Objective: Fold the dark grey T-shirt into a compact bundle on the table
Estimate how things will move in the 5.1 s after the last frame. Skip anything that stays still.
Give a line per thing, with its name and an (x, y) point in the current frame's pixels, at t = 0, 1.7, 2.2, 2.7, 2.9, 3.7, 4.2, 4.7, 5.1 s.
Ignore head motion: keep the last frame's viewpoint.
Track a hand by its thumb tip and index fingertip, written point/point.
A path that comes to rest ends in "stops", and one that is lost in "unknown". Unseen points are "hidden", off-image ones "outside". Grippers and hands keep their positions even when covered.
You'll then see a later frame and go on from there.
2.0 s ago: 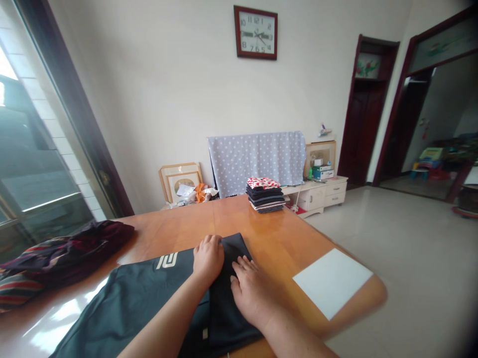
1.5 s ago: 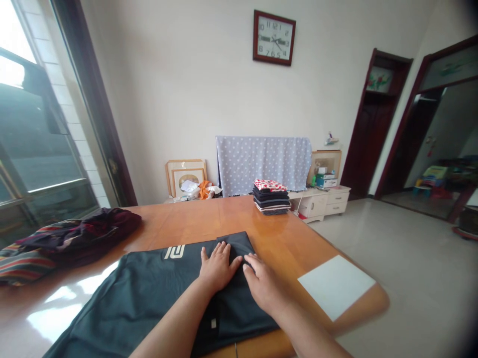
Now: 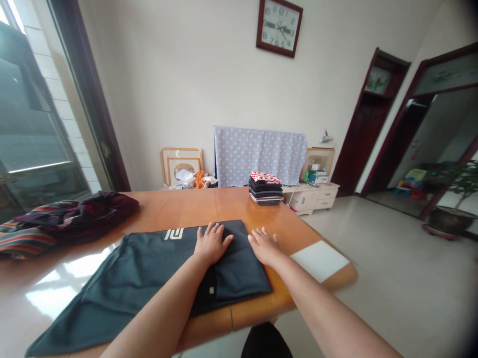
dark grey T-shirt: (158, 276) (186, 278) (187, 274) (198, 273) (211, 268) stops
left hand: (232, 237)/(225, 228) (105, 276)/(93, 287) unknown
right hand: (250, 236)/(251, 232) (244, 269)/(250, 253) stops

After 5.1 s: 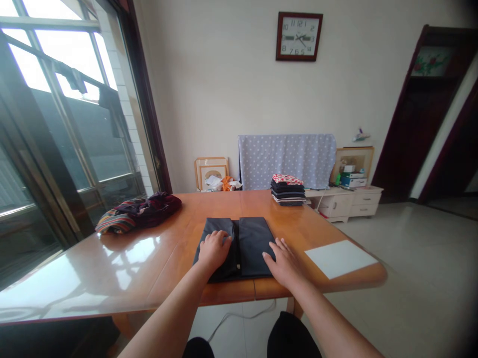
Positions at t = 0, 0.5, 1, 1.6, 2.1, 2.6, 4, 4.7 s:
left hand: (231, 240)/(229, 239) (239, 253)/(235, 243) (224, 236)/(224, 232) (227, 239)/(222, 231) (227, 239)/(221, 229) (228, 239)/(223, 230) stops
right hand: (267, 254)/(271, 243) (267, 255)/(270, 244) (265, 239)/(266, 233) (236, 220)/(236, 222) (228, 214)/(227, 218) (230, 217)/(232, 212) (225, 221)/(225, 223) (229, 215)/(227, 216)

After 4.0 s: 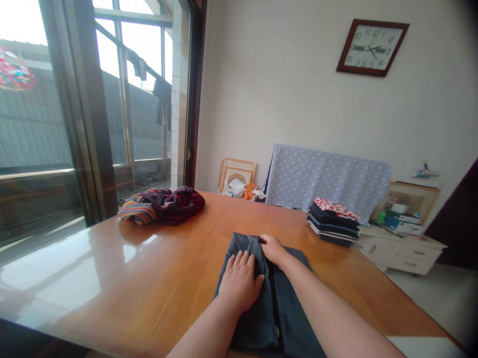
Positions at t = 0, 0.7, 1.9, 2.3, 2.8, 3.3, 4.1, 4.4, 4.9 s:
dark grey T-shirt: (267, 296) (268, 294) (269, 293) (270, 294) (271, 294) (273, 298) (273, 287) (277, 290) (279, 293)
left hand: (263, 275)/(255, 257) (266, 278)/(258, 260) (256, 271)/(253, 260) (264, 278)/(259, 260) (267, 281)/(262, 262) (273, 286)/(261, 264) (272, 289)/(261, 264) (280, 291)/(267, 274) (280, 295)/(268, 280)
right hand: (257, 242)/(256, 245) (264, 237)/(261, 237) (262, 240)/(261, 240) (265, 243)/(266, 243) (241, 243)/(236, 239) (253, 234)/(248, 237) (272, 288)/(269, 272) (278, 317)/(279, 285) (271, 327)/(278, 289)

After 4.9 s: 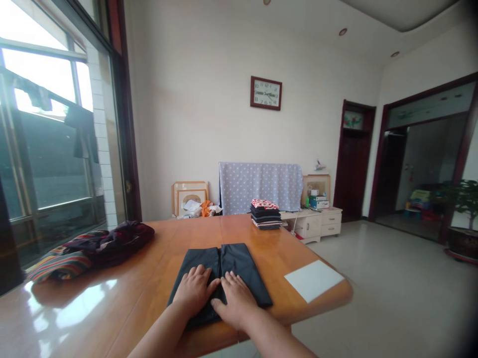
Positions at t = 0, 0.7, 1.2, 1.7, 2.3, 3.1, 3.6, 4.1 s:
dark grey T-shirt: (220, 278) (220, 285) (220, 283) (218, 284) (218, 290) (220, 284) stops
left hand: (218, 278)/(213, 273) (166, 293)/(170, 287) (183, 307)/(182, 303) (181, 311)/(180, 306) (178, 311)/(178, 310) (212, 278)/(213, 271) (220, 280)/(219, 268) (221, 271)/(223, 266)
right hand: (213, 302)/(221, 277) (217, 299)/(222, 278) (213, 313)/(212, 297) (213, 314)/(212, 299) (208, 319)/(206, 299) (232, 278)/(226, 273) (230, 279)/(225, 279) (231, 277)/(226, 278)

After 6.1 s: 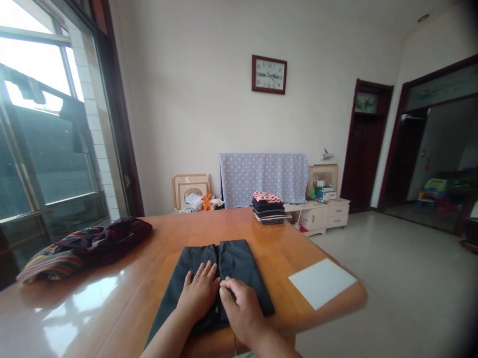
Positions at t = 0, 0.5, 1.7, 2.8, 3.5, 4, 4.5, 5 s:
dark grey T-shirt: (217, 282) (214, 287) (213, 289) (212, 287) (209, 288) (179, 303) (182, 300) (188, 293)
left hand: (217, 281)/(218, 268) (213, 288)/(214, 277) (212, 308)/(211, 289) (217, 319)/(221, 314) (213, 328)/(218, 320) (156, 303)/(171, 297) unknown
right hand: (224, 290)/(218, 288) (223, 292)/(218, 298) (222, 328)/(217, 303) (258, 291)/(264, 290) (250, 273)/(256, 274) (178, 289)/(178, 279) (184, 284)/(188, 277) (205, 289)/(206, 287)

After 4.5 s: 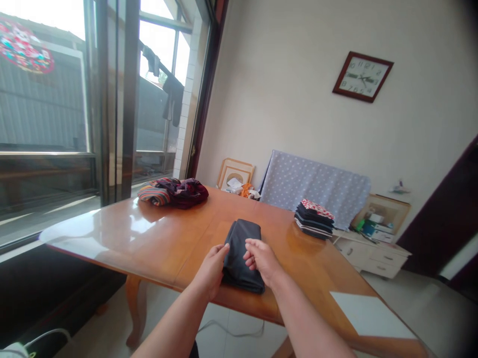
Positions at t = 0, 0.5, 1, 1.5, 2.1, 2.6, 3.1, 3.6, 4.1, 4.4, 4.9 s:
dark grey T-shirt: (242, 256) (245, 253) (245, 253) (272, 270) (273, 269) (273, 269) (270, 267) (275, 269) (278, 272) (276, 273) (271, 270)
right hand: (248, 245)/(246, 242) (258, 257)/(257, 257) (257, 262)/(262, 268) (296, 256)/(292, 249) (308, 303)/(298, 290) (309, 305)/(299, 299) (314, 312)/(299, 300) (282, 286)/(276, 279) (256, 261)/(249, 257) (246, 280)/(241, 269) (278, 252)/(277, 247)

